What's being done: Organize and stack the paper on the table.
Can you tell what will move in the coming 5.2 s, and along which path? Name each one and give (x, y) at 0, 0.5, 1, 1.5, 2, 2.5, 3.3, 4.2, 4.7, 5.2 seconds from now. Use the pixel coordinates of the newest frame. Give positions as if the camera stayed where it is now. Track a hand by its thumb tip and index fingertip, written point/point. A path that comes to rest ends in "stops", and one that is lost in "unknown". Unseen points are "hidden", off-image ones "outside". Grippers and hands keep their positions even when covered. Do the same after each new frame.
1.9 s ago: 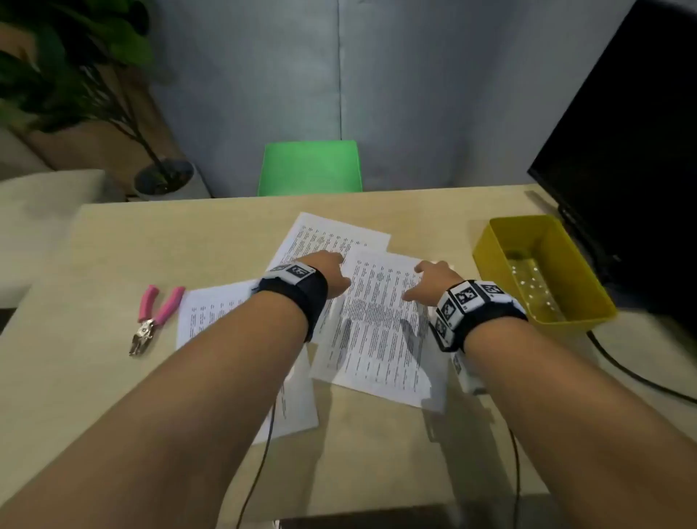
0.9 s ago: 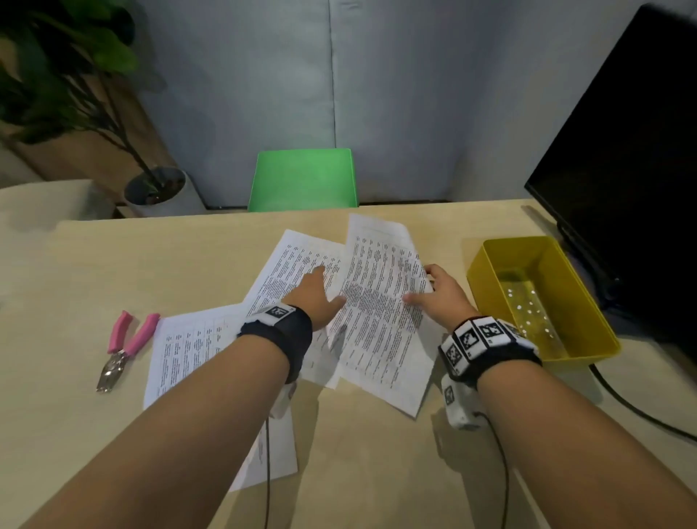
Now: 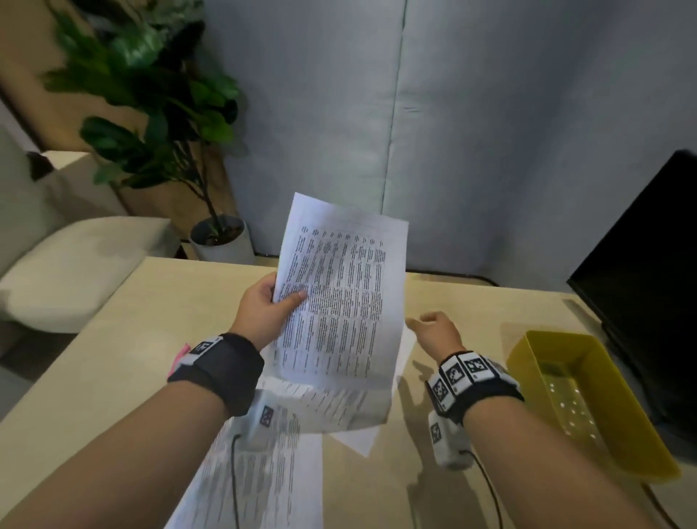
printed paper sheet: (340, 297) (310, 313) (315, 315) (311, 315) (284, 285) hidden hidden hidden hidden hidden
printed paper sheet: (354, 412) (362, 380) (367, 375) (383, 320) (368, 285) (324, 288) (217, 302) (202, 300) (245, 292) hidden
printed paper sheet: (261, 469) (261, 469) (261, 469) (261, 469) (261, 469) (261, 469) (261, 469) (266, 418) (336, 302) (340, 303)
left hand: (305, 291)/(304, 279) (276, 303)/(277, 291) (285, 306)/(285, 293) (279, 305)/(279, 295) (268, 292)/(265, 285) (285, 291)/(295, 290) (178, 304)/(185, 285) (173, 305)/(180, 288) (211, 297)/(216, 280) (288, 280)/(300, 268)
right hand: (408, 318)/(420, 319) (367, 380)/(406, 355) (385, 381)/(414, 345) (421, 315)/(421, 308) (419, 262)/(416, 249) (393, 284)/(387, 278) (309, 363)/(334, 351) (304, 370)/(329, 329) (356, 264)/(383, 206) (378, 263)/(423, 211)

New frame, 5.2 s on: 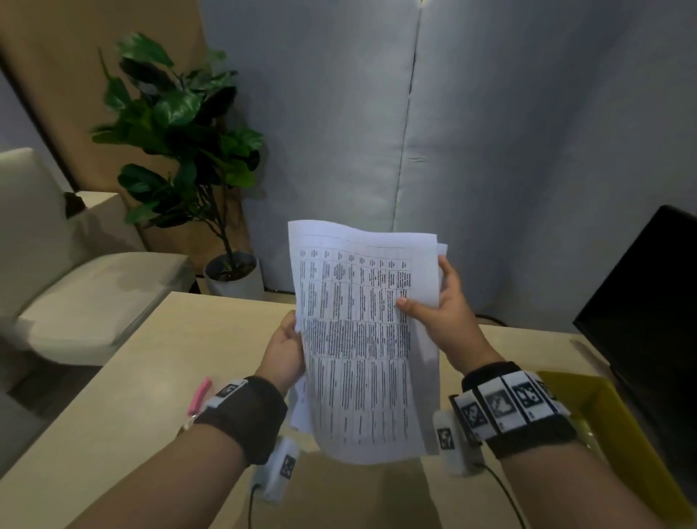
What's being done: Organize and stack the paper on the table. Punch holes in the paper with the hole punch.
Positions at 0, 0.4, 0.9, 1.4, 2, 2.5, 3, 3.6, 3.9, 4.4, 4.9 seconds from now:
printed paper sheet: (365, 340) (378, 339) (345, 331) (348, 350) (352, 354) (357, 352) (295, 341) (191, 335) (180, 323) (206, 325) (242, 326)
pink-handled hole punch: (199, 399) (199, 399) (199, 399) (199, 399) (199, 399) (199, 399) (199, 399) (199, 399) (199, 399) (197, 375) (310, 375)
left hand: (315, 318)/(325, 307) (302, 307)/(337, 314) (298, 339)/(295, 316) (310, 366)/(302, 350) (304, 369)/(301, 360) (309, 368)/(304, 365) (232, 341)/(234, 341) (124, 335)/(128, 334) (119, 324)/(122, 326) (146, 324)/(149, 323) (188, 320)/(193, 320)
right hand: (398, 304)/(436, 258) (415, 308)/(449, 272) (386, 302)/(403, 297) (389, 350)/(400, 346) (394, 355)/(402, 349) (398, 363)/(404, 356) (338, 340)/(342, 331) (248, 410)/(243, 405) (204, 410)/(207, 391) (244, 395)/(279, 384) (335, 359)/(355, 376)

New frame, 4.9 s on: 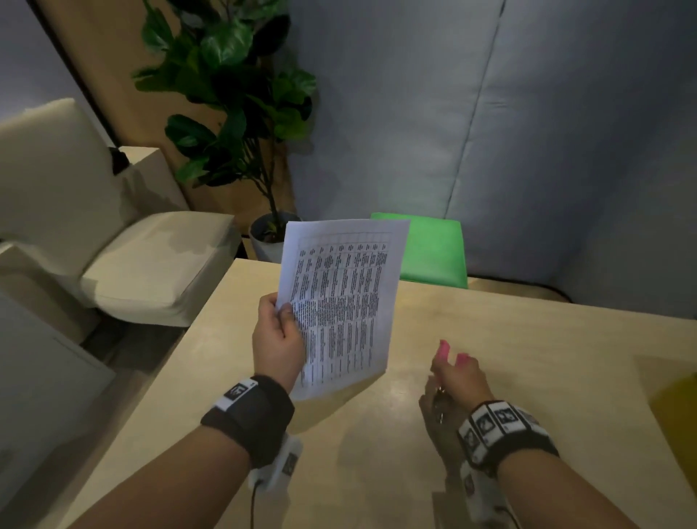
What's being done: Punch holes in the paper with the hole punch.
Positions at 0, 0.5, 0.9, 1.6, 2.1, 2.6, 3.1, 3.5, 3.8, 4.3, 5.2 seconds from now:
printed paper sheet: (340, 308) (442, 390) (477, 426) (467, 402) (456, 405) (456, 417) (450, 479) (440, 490) (445, 483) (463, 477) (464, 486)
pink-handled hole punch: (444, 376) (510, 301) (552, 280) (549, 259) (537, 261) (531, 276) (508, 335) (505, 362) (514, 367) (527, 361) (529, 369)
left hand: (287, 302)/(292, 302) (393, 357)/(399, 358) (425, 378)/(436, 378) (416, 355)/(428, 354) (409, 353)/(423, 349) (415, 361)/(427, 356) (410, 398)/(418, 398) (407, 415)/(416, 414) (432, 410)/(430, 414) (464, 388)/(462, 393) (461, 389)/(460, 395)
right hand: (437, 344)/(451, 360) (500, 281)/(489, 259) (527, 262)/(544, 241) (536, 248)/(545, 217) (531, 247)/(525, 222) (513, 255)/(521, 242) (499, 316)/(512, 312) (500, 345)/(509, 341) (510, 355)/(518, 349) (519, 352)/(532, 343) (525, 356)/(531, 342)

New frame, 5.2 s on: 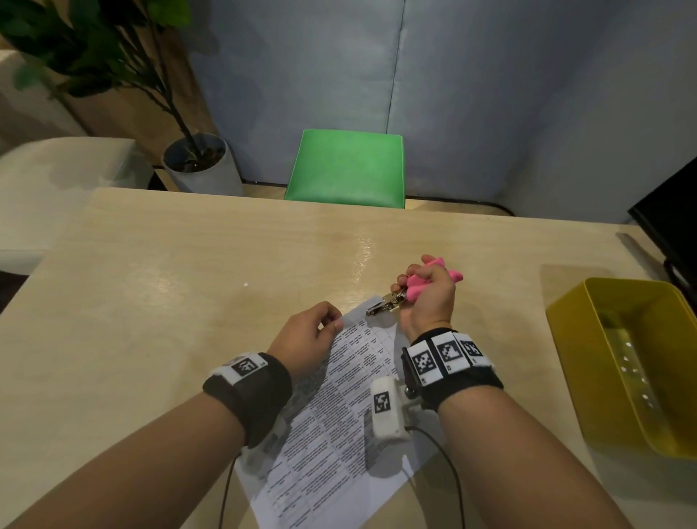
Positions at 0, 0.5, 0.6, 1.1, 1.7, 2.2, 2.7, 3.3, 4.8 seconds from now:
printed paper sheet: (335, 417) (330, 423) (331, 421) (336, 421) (336, 419) (331, 418) (336, 413) (335, 405) (344, 396)
pink-handled hole punch: (414, 289) (416, 292) (414, 290) (424, 287) (432, 287) (426, 286) (424, 280) (428, 279) (428, 286)
left hand: (342, 318)/(342, 324) (339, 319)/(340, 326) (338, 315)/(338, 323) (345, 315)/(344, 322) (354, 315)/(354, 323) (354, 318)/(353, 323) (376, 308)/(375, 316) (359, 296)/(358, 303) (332, 286)/(334, 295)
right hand: (414, 275)/(421, 259) (416, 282)/(423, 256) (414, 280)/(422, 252) (425, 277)/(434, 250) (433, 275)/(445, 247) (424, 273)/(430, 243) (420, 269)/(423, 236) (426, 268)/(428, 235) (421, 275)/(430, 261)

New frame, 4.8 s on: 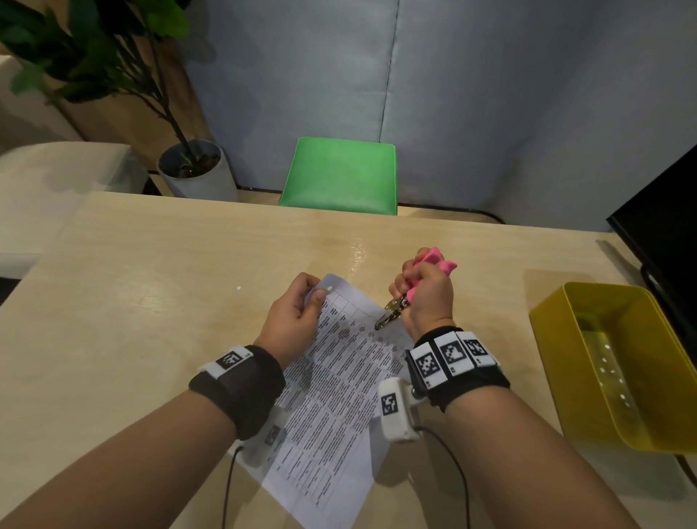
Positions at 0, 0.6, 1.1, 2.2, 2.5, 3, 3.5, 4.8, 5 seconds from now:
printed paper sheet: (332, 395) (335, 397) (325, 419) (343, 415) (344, 417) (350, 400) (343, 403) (347, 389) (351, 400)
pink-handled hole punch: (415, 289) (415, 290) (405, 301) (448, 304) (449, 307) (463, 304) (457, 312) (454, 291) (447, 293)
left hand: (323, 289)/(324, 297) (355, 299)/(343, 247) (369, 324)/(369, 321) (362, 313)/(361, 314) (368, 317)/(362, 315) (324, 334)/(318, 314) (312, 330)/(322, 314) (309, 310)/(308, 296) (324, 314)/(330, 313)
right hand: (408, 279)/(417, 265) (409, 280)/(416, 265) (396, 295)/(401, 273) (441, 295)/(448, 276) (443, 295)/(450, 279) (457, 295)/(467, 277) (452, 304)/(461, 289) (450, 275)/(455, 257) (442, 277)/(446, 260)

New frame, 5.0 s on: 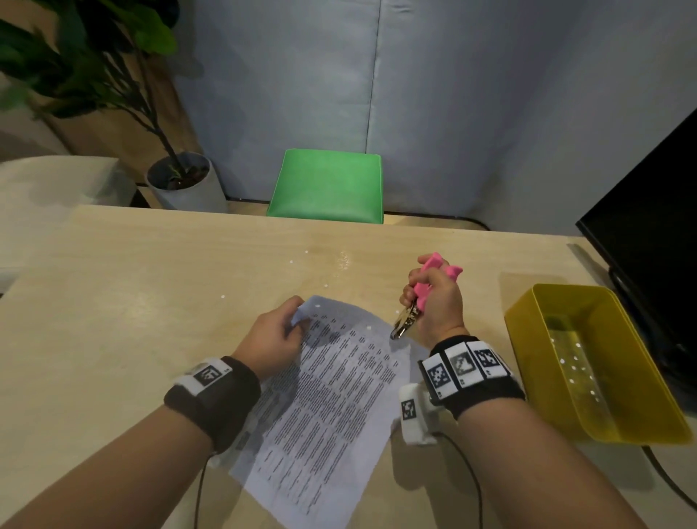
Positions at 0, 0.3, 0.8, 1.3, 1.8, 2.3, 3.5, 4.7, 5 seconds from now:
printed paper sheet: (327, 401) (331, 394) (309, 338) (317, 257) (329, 268) (323, 264) (65, 322) stops
pink-handled hole punch: (421, 297) (428, 292) (427, 282) (426, 257) (423, 285) (416, 275) (177, 306) (108, 375) (58, 454)
left hand: (303, 320)/(308, 318) (302, 315)/(307, 311) (257, 279)/(263, 262) (248, 228)/(247, 212) (269, 248)/(262, 232) (255, 246)/(252, 236) (20, 295)/(29, 280) (65, 299)/(69, 301) (74, 384)/(73, 382)
right hand: (416, 282)/(420, 265) (422, 277)/(428, 259) (403, 262)/(412, 246) (394, 236)/(402, 223) (403, 260)/(411, 249) (400, 248)/(401, 240) (145, 285)/(159, 284) (89, 343)/(95, 361) (39, 417)/(57, 413)

